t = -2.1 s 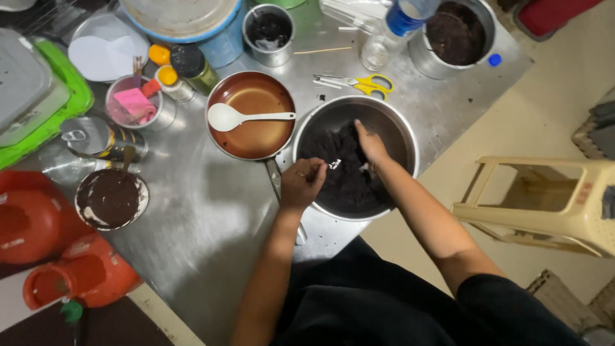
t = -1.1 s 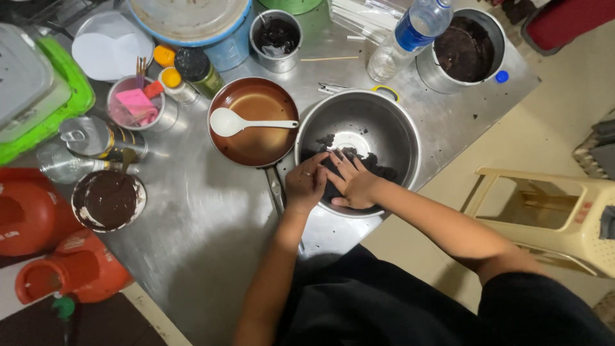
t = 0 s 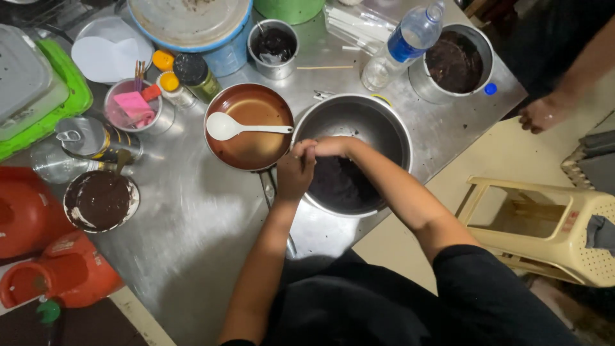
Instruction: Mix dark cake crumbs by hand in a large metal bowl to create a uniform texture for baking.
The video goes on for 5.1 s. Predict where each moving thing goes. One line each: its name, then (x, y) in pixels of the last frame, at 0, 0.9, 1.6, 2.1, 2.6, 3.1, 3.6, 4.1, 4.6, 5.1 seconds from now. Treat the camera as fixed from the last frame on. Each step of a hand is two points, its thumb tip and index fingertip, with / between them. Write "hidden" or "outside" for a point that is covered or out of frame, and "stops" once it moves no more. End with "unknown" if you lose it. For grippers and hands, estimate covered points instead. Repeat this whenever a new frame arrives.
large metal mixing bowl: (352, 156) (354, 148) (357, 141) (359, 156) (361, 159) (352, 140) (355, 134) (355, 163) (355, 159) (359, 155)
dark cake crumb mixture: (342, 181) (356, 165) (350, 171) (346, 173) (349, 168) (340, 151) (343, 151) (343, 169) (345, 165) (348, 184)
left hand: (312, 147)/(315, 144) (315, 144)/(317, 142) (321, 141)/(323, 141) (326, 156)/(325, 156) (327, 167)/(330, 168) (330, 170)/(331, 168) (340, 171)/(339, 164) (325, 186)/(324, 187) (331, 183)/(328, 178) (328, 173)/(324, 173)
right hand: (302, 149)/(297, 154) (322, 179)/(337, 152) (319, 167)/(327, 128) (361, 150)/(376, 165) (353, 149)/(342, 159) (339, 193)/(328, 149) (346, 144)/(332, 132) (343, 182)/(340, 158) (357, 124)/(364, 126) (334, 171)/(337, 171)

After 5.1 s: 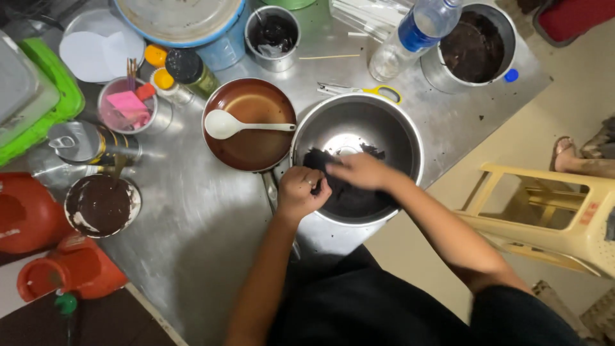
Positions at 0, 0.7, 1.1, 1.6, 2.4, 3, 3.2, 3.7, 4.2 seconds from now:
large metal mixing bowl: (357, 159) (370, 170) (372, 181) (370, 167) (367, 172) (367, 166) (368, 171) (368, 170) (368, 164)
dark cake crumb mixture: (346, 185) (354, 189) (350, 192) (348, 174) (347, 156) (347, 169) (348, 183) (348, 184) (348, 177)
left hand: (324, 178)/(320, 179) (337, 177)/(334, 175) (338, 184)/(335, 181) (330, 172)/(326, 171) (322, 171)/(319, 164) (316, 149)/(317, 134) (320, 151)/(323, 137) (322, 151)/(325, 142) (323, 148)/(328, 142)
right hand: (331, 171)/(334, 170) (357, 187)/(368, 165) (364, 160)/(347, 174) (323, 174)/(322, 160) (374, 133)/(377, 132) (342, 123)/(335, 138) (337, 162)/(338, 153) (324, 149)/(322, 154) (327, 198)/(329, 163)

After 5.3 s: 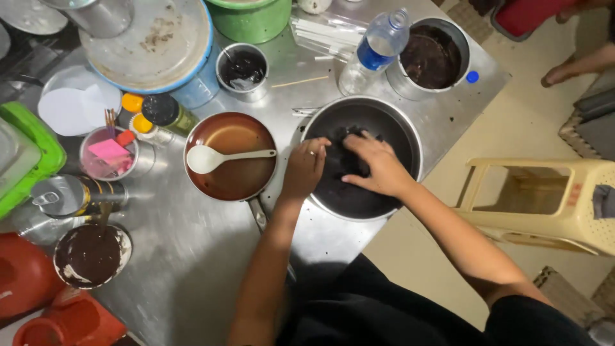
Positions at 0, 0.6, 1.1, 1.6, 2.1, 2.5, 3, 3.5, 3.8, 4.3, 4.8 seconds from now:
large metal mixing bowl: (361, 159) (363, 158) (361, 156) (358, 158) (358, 145) (364, 161) (369, 167) (386, 188) (406, 195) (410, 197) (383, 205)
dark cake crumb mixture: (349, 168) (344, 175) (350, 181) (350, 174) (350, 163) (356, 171) (352, 179) (373, 204) (377, 216) (368, 207) (356, 229)
left hand: (322, 148)/(326, 144) (325, 145)/(330, 141) (326, 159)/(320, 144) (325, 175)/(316, 161) (329, 170)/(326, 159) (330, 171)/(329, 162) (332, 169)/(329, 162) (342, 184)/(341, 177) (351, 171)/(346, 154) (352, 170)/(349, 158) (339, 156)/(340, 145)
right hand: (346, 173)/(347, 140) (335, 120)/(340, 129) (345, 215)/(343, 194) (325, 197)/(319, 179) (312, 154)/(316, 149) (387, 157)/(392, 145) (346, 133)/(345, 147) (342, 220)/(340, 207) (366, 215)/(362, 198) (359, 159)/(356, 169) (354, 227)/(365, 225)

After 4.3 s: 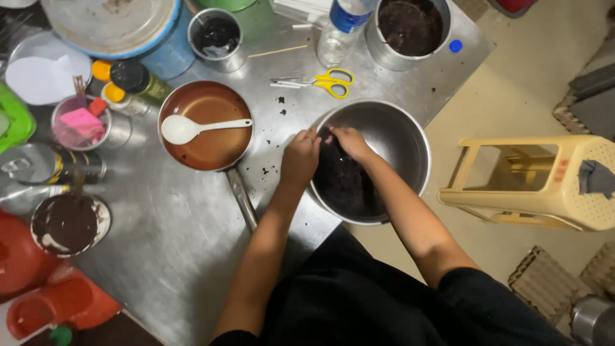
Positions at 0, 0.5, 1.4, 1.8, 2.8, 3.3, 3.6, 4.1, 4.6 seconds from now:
large metal mixing bowl: (369, 162) (343, 171) (324, 176) (361, 177) (321, 181) stops
dark cake crumb mixture: (343, 179) (323, 199) (332, 201) (367, 186) (313, 197) (314, 184) (312, 204) (329, 193) (329, 189)
left hand: (320, 139)/(316, 126) (306, 124)/(307, 114) (271, 160)/(265, 148) (316, 170)/(309, 153) (318, 168)/(309, 159) (300, 150)/(288, 161) (301, 148)/(295, 158) (310, 198)/(314, 195) (332, 220)/(316, 220)
right hand: (333, 130)/(332, 141) (321, 197)/(332, 194) (299, 193)/(311, 199) (379, 155)/(384, 142) (316, 215)/(317, 168) (316, 162)/(316, 144) (303, 176)/(312, 162) (351, 185)/(355, 172) (333, 177)/(344, 183)

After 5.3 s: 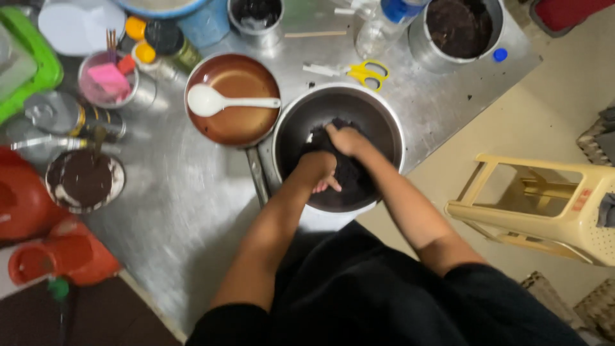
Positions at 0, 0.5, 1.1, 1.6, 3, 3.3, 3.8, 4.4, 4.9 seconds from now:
dark cake crumb mixture: (338, 166) (330, 156) (331, 159) (326, 166) (328, 166) (326, 165) (328, 165) (326, 157) (326, 153)
left hand: (339, 191)/(323, 189) (323, 109)/(308, 100) (327, 118)/(323, 129) (321, 173)/(319, 175) (320, 175)/(317, 171) (319, 181)/(316, 175) (309, 178)/(316, 165) (319, 108)/(324, 121) (324, 168)/(318, 172)
right hand: (327, 121)/(339, 139) (347, 114)/(359, 116) (345, 119)/(346, 130) (330, 169)/(330, 158) (340, 165)/(335, 154) (332, 176)/(336, 166) (351, 171)/(334, 157) (325, 116)/(324, 124) (334, 159)/(334, 156)

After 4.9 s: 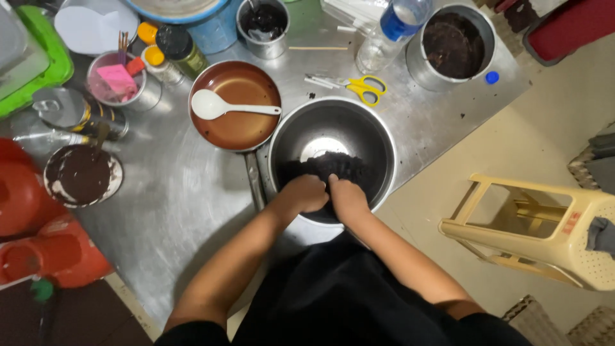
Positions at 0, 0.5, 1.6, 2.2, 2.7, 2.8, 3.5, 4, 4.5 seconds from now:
dark cake crumb mixture: (327, 181) (327, 192) (315, 192) (314, 181) (328, 185) (331, 181) (330, 176) (320, 185) (330, 179)
left hand: (325, 196)/(317, 199) (321, 182)/(312, 186) (314, 180)/(309, 186) (312, 176)/(311, 178) (309, 189)/(305, 195) (313, 194)/(310, 197) (323, 199)/(328, 186) (299, 197)/(303, 197) (327, 191)/(329, 200)
right hand: (335, 188)/(335, 185) (344, 191)/(344, 178) (335, 199)/(317, 187) (316, 194)/(317, 195) (322, 191)/(318, 190) (321, 189)/(317, 184) (315, 145)/(313, 146) (307, 204)/(310, 191) (334, 181)/(322, 173)

